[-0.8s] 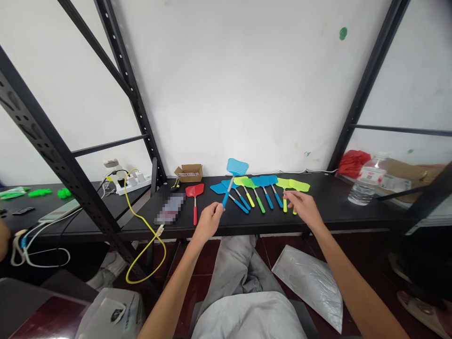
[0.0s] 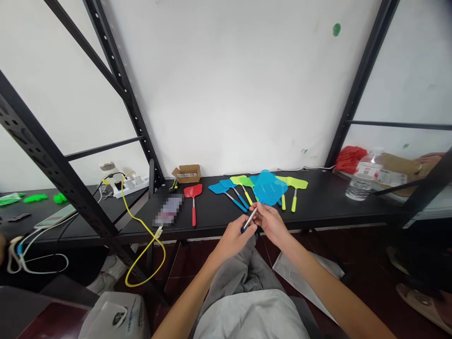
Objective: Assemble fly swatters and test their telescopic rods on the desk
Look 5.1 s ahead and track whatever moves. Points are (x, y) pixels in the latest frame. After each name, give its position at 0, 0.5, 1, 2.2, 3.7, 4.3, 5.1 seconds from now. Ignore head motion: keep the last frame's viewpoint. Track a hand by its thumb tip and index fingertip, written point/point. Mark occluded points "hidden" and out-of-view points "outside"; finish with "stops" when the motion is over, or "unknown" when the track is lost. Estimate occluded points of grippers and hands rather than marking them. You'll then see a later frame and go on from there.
blue telescopic fly swatter: (257, 207) (253, 214) (262, 210) (249, 217) (252, 214) (245, 218) (259, 212)
left hand: (254, 225)/(253, 229) (252, 220)/(250, 235) (251, 224)/(245, 238) (246, 222)/(243, 232) (242, 224)/(240, 228) (242, 221)/(239, 234) (242, 224)/(238, 238)
right hand: (259, 203)/(254, 206) (258, 203)/(254, 209) (275, 192)/(272, 196) (252, 209)/(244, 214) (273, 194)/(265, 201) (267, 198)/(259, 207) (301, 181)/(295, 189)

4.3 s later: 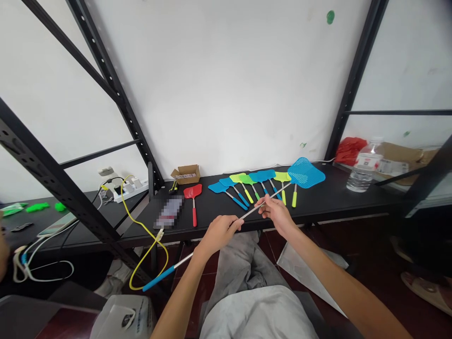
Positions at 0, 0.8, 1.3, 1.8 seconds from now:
blue telescopic fly swatter: (244, 217) (258, 209) (255, 208) (253, 208)
right hand: (266, 195)/(259, 204) (300, 176)/(294, 184) (295, 179)/(289, 185) (260, 199)/(254, 206)

